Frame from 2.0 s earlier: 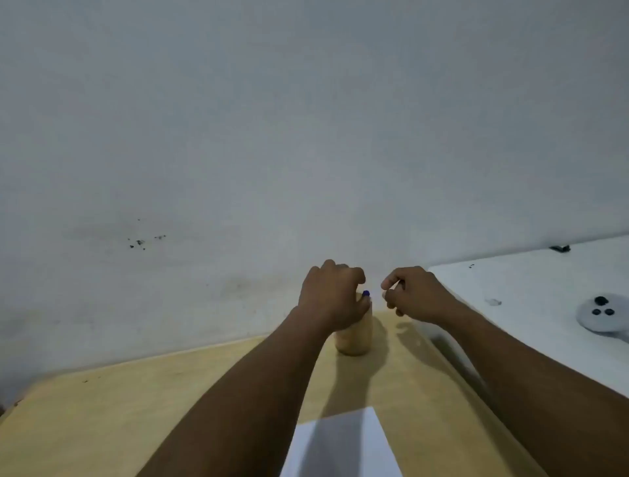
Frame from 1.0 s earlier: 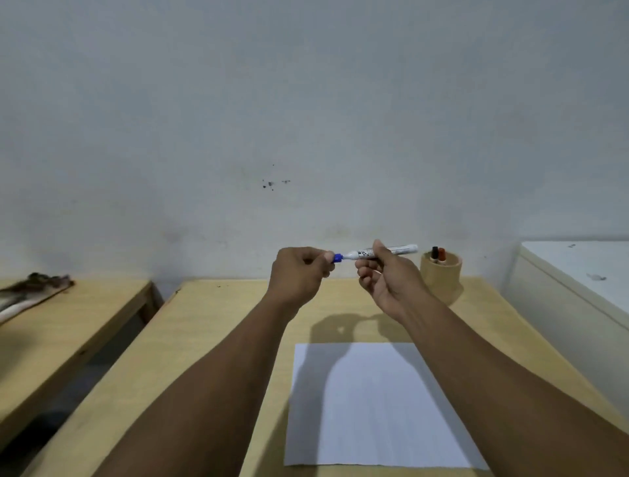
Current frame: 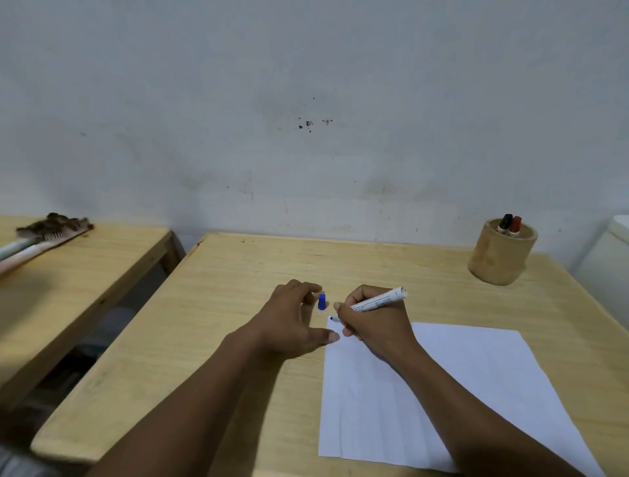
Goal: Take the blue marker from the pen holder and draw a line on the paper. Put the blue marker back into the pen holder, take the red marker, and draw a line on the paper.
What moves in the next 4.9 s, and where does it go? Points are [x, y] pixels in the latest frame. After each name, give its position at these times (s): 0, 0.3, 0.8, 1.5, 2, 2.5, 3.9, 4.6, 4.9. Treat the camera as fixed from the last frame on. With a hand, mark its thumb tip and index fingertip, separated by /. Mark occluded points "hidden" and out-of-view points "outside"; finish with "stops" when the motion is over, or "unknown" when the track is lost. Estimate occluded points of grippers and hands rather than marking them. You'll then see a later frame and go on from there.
blue marker with white barrel: [371, 304] [370, 305] [380, 297] [480, 225] [492, 209] [487, 213] [497, 225] stops
blue marker cap: [322, 301] [322, 301] [322, 301] [414, 207] [450, 193] [479, 188] [498, 212] stops
red marker with white barrel: [513, 234] [513, 234] [513, 234] [513, 234] [513, 234] [513, 234] [409, 236] [378, 291] [367, 304]
red marker cap: [516, 224] [516, 224] [516, 224] [516, 224] [516, 224] [516, 224] [361, 231] [309, 299] [309, 302]
left hand: [336, 334]/[321, 286] [337, 333]/[321, 285] [335, 327]/[324, 291] [412, 207]/[418, 209] [452, 189]/[457, 197] [488, 184]/[486, 189] [358, 217]/[362, 235] [318, 306]/[311, 303] [329, 335]/[314, 291]
right hand: [337, 307]/[347, 315] [336, 311]/[345, 316] [346, 294]/[353, 305] [463, 212]/[447, 211] [491, 192]/[473, 210] [520, 230]/[522, 219] [385, 213]/[380, 224] [346, 293]/[348, 298] [336, 304]/[343, 313]

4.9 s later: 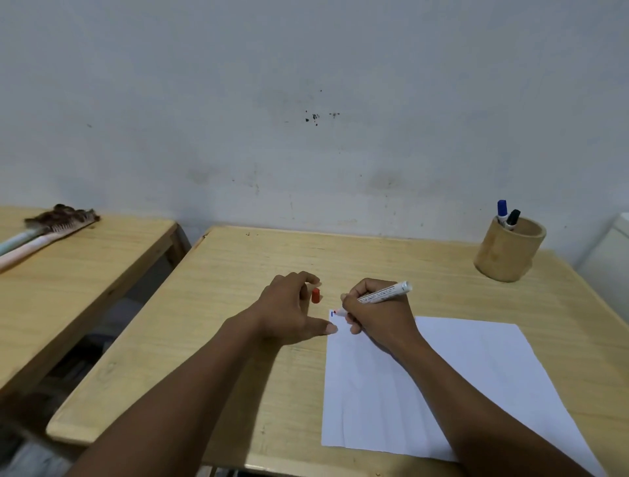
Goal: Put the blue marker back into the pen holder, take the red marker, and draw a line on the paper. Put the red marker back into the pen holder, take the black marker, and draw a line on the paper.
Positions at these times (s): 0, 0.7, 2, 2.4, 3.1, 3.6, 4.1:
blue marker with white barrel: [502, 220] [502, 220] [502, 220] [502, 220] [502, 220] [496, 222] [453, 190]
blue marker cap: [502, 208] [502, 208] [502, 208] [502, 208] [502, 208] [497, 206] [437, 163]
red marker with white barrel: [374, 298] [432, 261] [548, 195] [546, 189] [522, 212] [509, 226] [509, 226]
red marker cap: [316, 295] [322, 255] [496, 193] [519, 168] [514, 198] [511, 216] [511, 216]
left hand: [335, 328]/[320, 285] [326, 253]/[323, 254] [499, 183]/[492, 200] [529, 156]/[511, 170] [533, 204]/[529, 196] [501, 194]/[508, 196] [442, 151]/[446, 153]
right hand: [343, 298]/[350, 307] [398, 243]/[402, 253] [526, 163]/[501, 201] outside/[585, 207] [588, 206]/[566, 221] [579, 207]/[559, 221] [480, 175]/[451, 207]

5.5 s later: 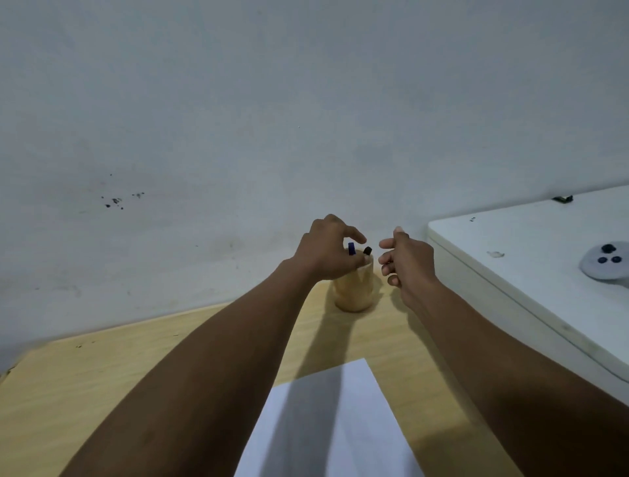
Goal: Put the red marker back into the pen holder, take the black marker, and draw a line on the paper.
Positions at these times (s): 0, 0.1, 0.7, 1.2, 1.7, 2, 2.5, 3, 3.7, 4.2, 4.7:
black marker with white barrel: [365, 259] [355, 258] [282, 257] [230, 326] [229, 385] [225, 389] [233, 374] [283, 290] [331, 261] [336, 228] hidden
black marker cap: [368, 251] [368, 251] [262, 237] [124, 375] hidden hidden hidden [178, 315] [283, 265] [314, 213] hidden
left hand: [369, 258]/[366, 243] [373, 257]/[371, 244] [258, 220]/[261, 235] [113, 367]/[116, 383] [159, 410]/[162, 422] [163, 403]/[161, 417] [169, 399]/[156, 425] [171, 307]/[182, 317] [284, 252]/[285, 269] [319, 198]/[312, 209] [360, 238]/[353, 237]
right hand: [398, 232]/[380, 248] [401, 233]/[383, 250] [288, 246]/[265, 277] [197, 332]/[203, 338] [179, 404]/[192, 412] [174, 412]/[196, 416] [187, 390]/[197, 401] [255, 292]/[243, 295] [304, 254]/[303, 262] [374, 206]/[365, 238] [372, 234]/[371, 247]

